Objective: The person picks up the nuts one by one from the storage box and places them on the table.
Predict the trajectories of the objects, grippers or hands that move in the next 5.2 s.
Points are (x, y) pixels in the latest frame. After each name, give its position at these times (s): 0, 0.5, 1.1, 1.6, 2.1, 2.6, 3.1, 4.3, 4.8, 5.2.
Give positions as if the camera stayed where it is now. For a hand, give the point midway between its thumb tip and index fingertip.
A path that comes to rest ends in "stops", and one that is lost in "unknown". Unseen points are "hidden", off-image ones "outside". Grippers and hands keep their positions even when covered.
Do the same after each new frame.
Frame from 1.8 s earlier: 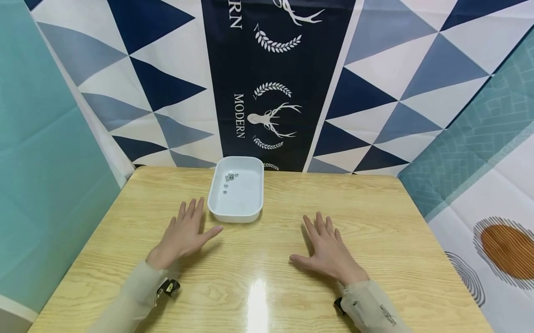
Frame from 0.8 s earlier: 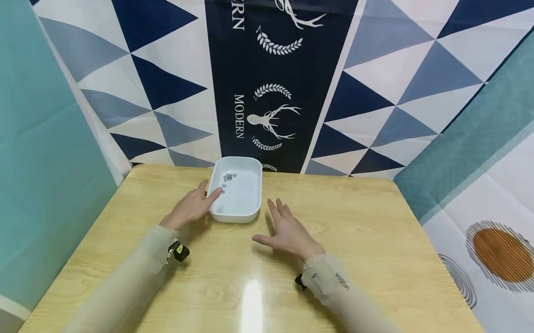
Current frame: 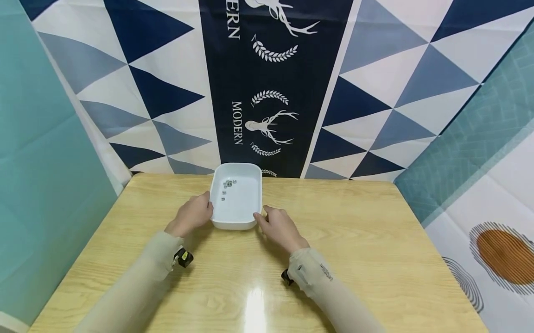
white plastic storage box: (236, 196) (237, 196) (241, 200) (249, 204) (256, 208) (256, 213) (254, 214) (251, 214) stops
small metal nut: (224, 192) (225, 193) (228, 196) (235, 200) (241, 204) (241, 208) (235, 209) stops
small metal nut: (223, 199) (223, 199) (227, 202) (234, 207) (241, 211) (241, 216) (235, 216) stops
left hand: (219, 200) (221, 199) (224, 204) (233, 210) (240, 214) (240, 221) (234, 220) (239, 209) (236, 203) (233, 204)
right hand: (266, 213) (264, 213) (270, 215) (283, 217) (292, 221) (293, 228) (290, 230) stops

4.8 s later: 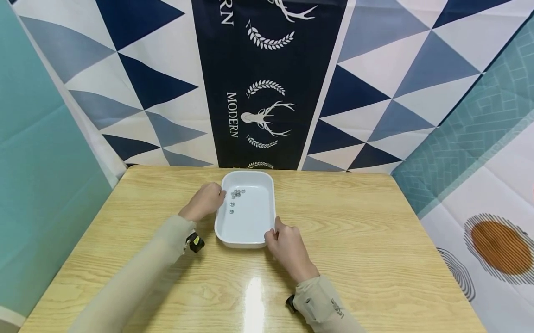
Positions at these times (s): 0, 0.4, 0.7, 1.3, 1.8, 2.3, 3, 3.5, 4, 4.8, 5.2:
left hand: (232, 197) (230, 198) (229, 202) (231, 184) (230, 187) (229, 195) (229, 198) (228, 200) (227, 201) (228, 195) (227, 194)

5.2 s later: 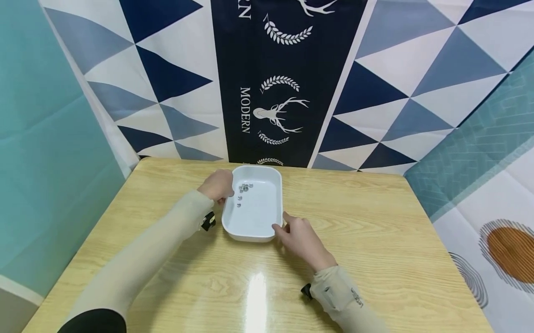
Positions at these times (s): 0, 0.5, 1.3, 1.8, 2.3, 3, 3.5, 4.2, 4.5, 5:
right hand: (287, 218) (299, 217) (319, 202) (314, 178) (305, 173) (292, 169) (277, 168) (265, 168) (261, 170) (260, 171)

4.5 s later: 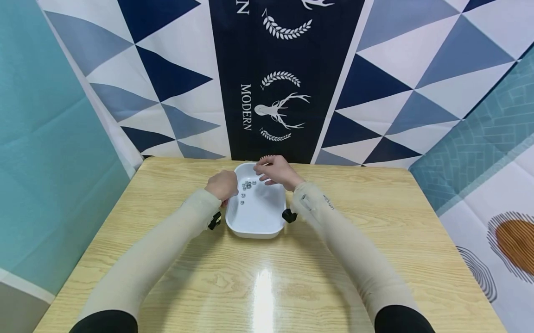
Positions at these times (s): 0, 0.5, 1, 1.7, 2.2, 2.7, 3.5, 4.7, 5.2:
small metal nut: (243, 195) (243, 195) (243, 195) (243, 195) (243, 195) (242, 196) (241, 197) (266, 167) (282, 161)
right hand: (264, 167) (262, 169) (258, 173) (252, 187) (252, 192) (252, 197) (252, 198) (275, 168) (290, 161)

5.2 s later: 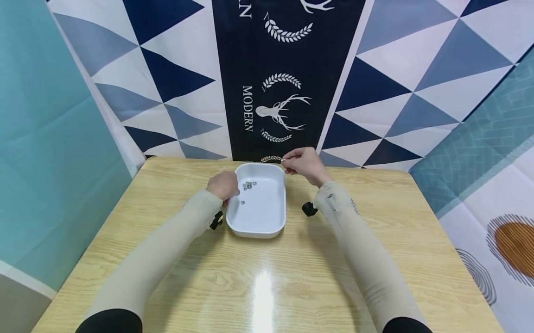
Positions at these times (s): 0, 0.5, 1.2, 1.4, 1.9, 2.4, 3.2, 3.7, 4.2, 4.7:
small metal nut: (282, 162) (303, 169) (314, 183) (315, 189) stops
right hand: (291, 162) (312, 170) (323, 182) (324, 186) (324, 190) (325, 191) (327, 190) (327, 176) (311, 159) (293, 153)

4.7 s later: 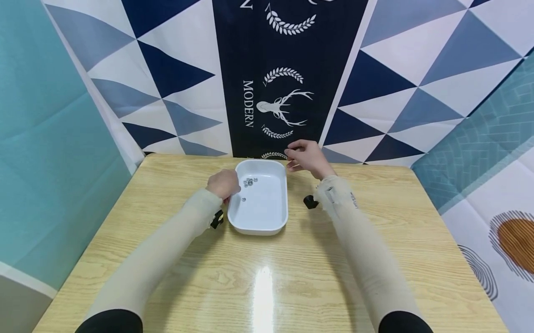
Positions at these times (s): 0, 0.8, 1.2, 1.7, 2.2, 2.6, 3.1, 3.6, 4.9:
small metal nut: (244, 200) (244, 200) (244, 200) (244, 200) (242, 200) (242, 201) (244, 203) (242, 201) (270, 169)
right hand: (294, 150) (269, 160) (258, 175) (253, 193) (250, 198) (251, 199) (254, 200) (253, 197) (279, 170)

